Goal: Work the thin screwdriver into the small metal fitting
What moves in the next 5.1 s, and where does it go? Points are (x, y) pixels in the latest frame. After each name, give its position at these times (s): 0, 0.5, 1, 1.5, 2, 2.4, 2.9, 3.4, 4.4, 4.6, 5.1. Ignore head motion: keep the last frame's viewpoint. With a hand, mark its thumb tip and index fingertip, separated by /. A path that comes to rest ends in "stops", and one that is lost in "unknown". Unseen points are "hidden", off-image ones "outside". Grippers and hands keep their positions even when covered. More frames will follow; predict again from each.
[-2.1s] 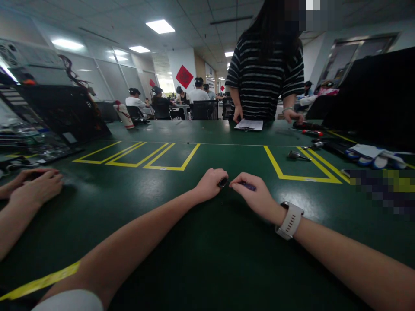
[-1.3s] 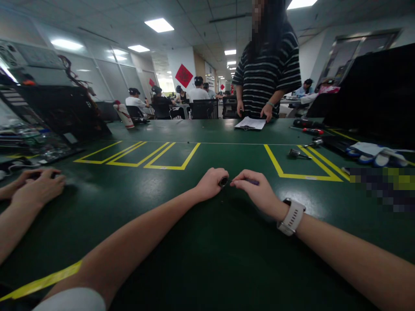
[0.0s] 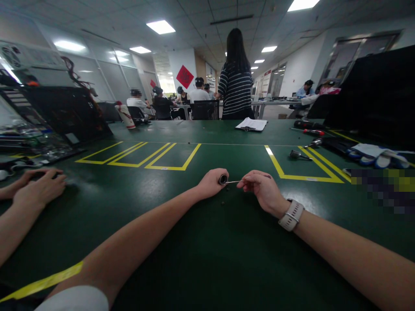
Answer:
right hand: (245, 177)/(246, 180) (236, 181)/(233, 184) (234, 185)/(229, 185) (236, 184)/(232, 186) (238, 182)/(237, 185) (238, 181)/(237, 183) stops

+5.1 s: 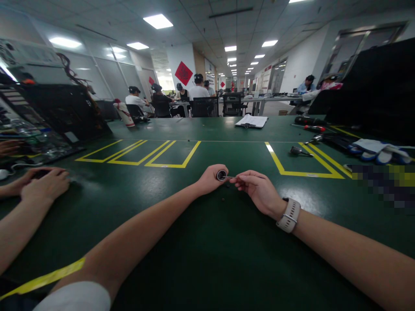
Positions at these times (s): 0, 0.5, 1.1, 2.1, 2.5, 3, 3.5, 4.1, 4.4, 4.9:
thin purple-handled screwdriver: (243, 179) (248, 179) (255, 176) (254, 174) (258, 170) (290, 142) (278, 155) (256, 179) (257, 179) (274, 185)
small cylindrical metal fitting: (220, 175) (220, 176) (220, 177) (215, 178) (212, 175) hidden hidden (196, 164) stops
small cylindrical metal fitting: (297, 151) (297, 151) (297, 151) (297, 151) (297, 151) (291, 151) (289, 151) (246, 187) (243, 189) (236, 186)
left hand: (229, 179)/(224, 179) (231, 181)/(225, 179) (230, 184)/(226, 179) (238, 197)/(234, 193) (233, 185)/(229, 185) (209, 166)/(207, 168) (212, 164)/(209, 164) (247, 197)/(250, 184) (248, 197)/(251, 187) (248, 194)/(241, 189)
right hand: (240, 177)/(239, 178) (245, 177)/(246, 179) (250, 173)/(250, 173) (249, 172)/(250, 173) (253, 167)/(253, 169) (284, 141)/(283, 140) (289, 153)/(284, 151) (245, 184)/(244, 179) (247, 187)/(247, 176) (270, 174)/(266, 188)

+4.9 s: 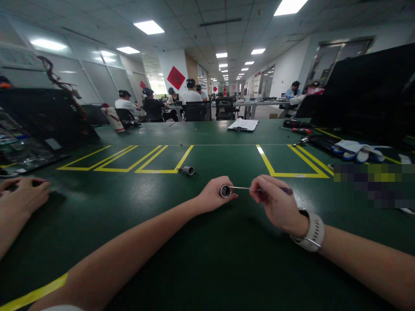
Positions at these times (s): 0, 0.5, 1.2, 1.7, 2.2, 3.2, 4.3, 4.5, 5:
thin purple-handled screwdriver: (261, 189) (252, 202) (254, 197) (253, 193) (253, 193) (251, 192) (248, 199) stops
left hand: (239, 198)/(231, 194) (233, 194)/(229, 195) (231, 194)/(229, 195) (234, 196)/(230, 196) (228, 195)/(230, 197) (228, 190)/(225, 192) (228, 192)/(225, 192) stops
right hand: (257, 179)/(253, 192) (242, 199)/(241, 206) (245, 193)/(243, 200) (249, 187)/(248, 193) (249, 188)/(249, 193) (248, 187)/(247, 192) (239, 197)/(235, 201) (238, 200)/(233, 202) (236, 201)/(231, 204)

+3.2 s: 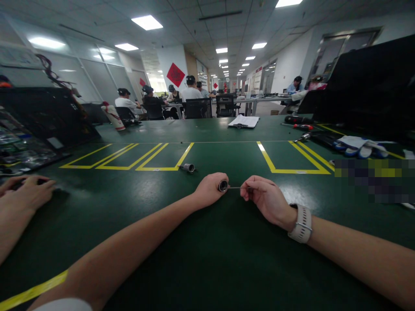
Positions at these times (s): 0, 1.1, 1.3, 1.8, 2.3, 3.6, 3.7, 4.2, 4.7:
thin purple-handled screwdriver: (250, 187) (247, 194) (245, 196) (245, 196) (249, 194) (247, 188) (247, 188) (250, 189) (249, 192)
right hand: (247, 183)/(246, 188) (238, 193)/(234, 197) (237, 196)/(232, 198) (235, 197)/(231, 200) (239, 192)/(236, 198) (242, 183)/(240, 189) (243, 182)/(241, 189) (242, 184)/(240, 192) (240, 189)/(236, 196)

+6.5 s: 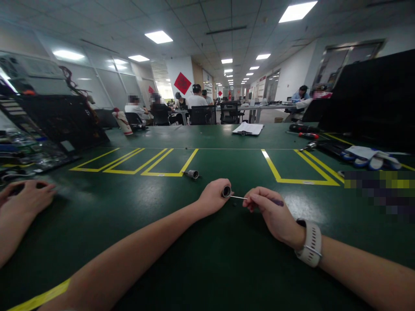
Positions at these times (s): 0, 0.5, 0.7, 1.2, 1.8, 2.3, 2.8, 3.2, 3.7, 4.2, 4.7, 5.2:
right hand: (250, 195)/(247, 202) (248, 197)/(237, 198) (249, 197)/(238, 198) (249, 198)/(238, 201) (250, 197)/(240, 205) (254, 194)/(244, 200) (255, 191)/(247, 197) (252, 194)/(242, 200) (256, 192)/(249, 198) (256, 192)/(251, 200) (255, 194)/(247, 201) (252, 193)/(246, 203)

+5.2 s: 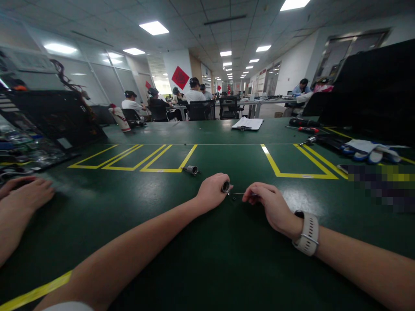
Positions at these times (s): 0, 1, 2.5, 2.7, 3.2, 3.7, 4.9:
thin purple-handled screwdriver: (252, 194) (255, 195) (252, 192) (251, 192) (257, 194) (251, 189) (267, 186)
small cylindrical metal fitting: (225, 186) (223, 183) (221, 181) (219, 179) (217, 175) (224, 178) (235, 183)
left hand: (231, 187)/(227, 188) (230, 184)/(226, 184) (234, 182)/(224, 181) (231, 178)/(223, 174) (225, 182)/(223, 171) (225, 182)/(226, 171) (239, 185)/(240, 177)
right hand: (251, 187)/(245, 197) (252, 183)/(252, 197) (250, 182)/(250, 194) (247, 185)/(248, 196) (253, 184)/(254, 198) (250, 183)/(246, 192) (255, 177)/(257, 196)

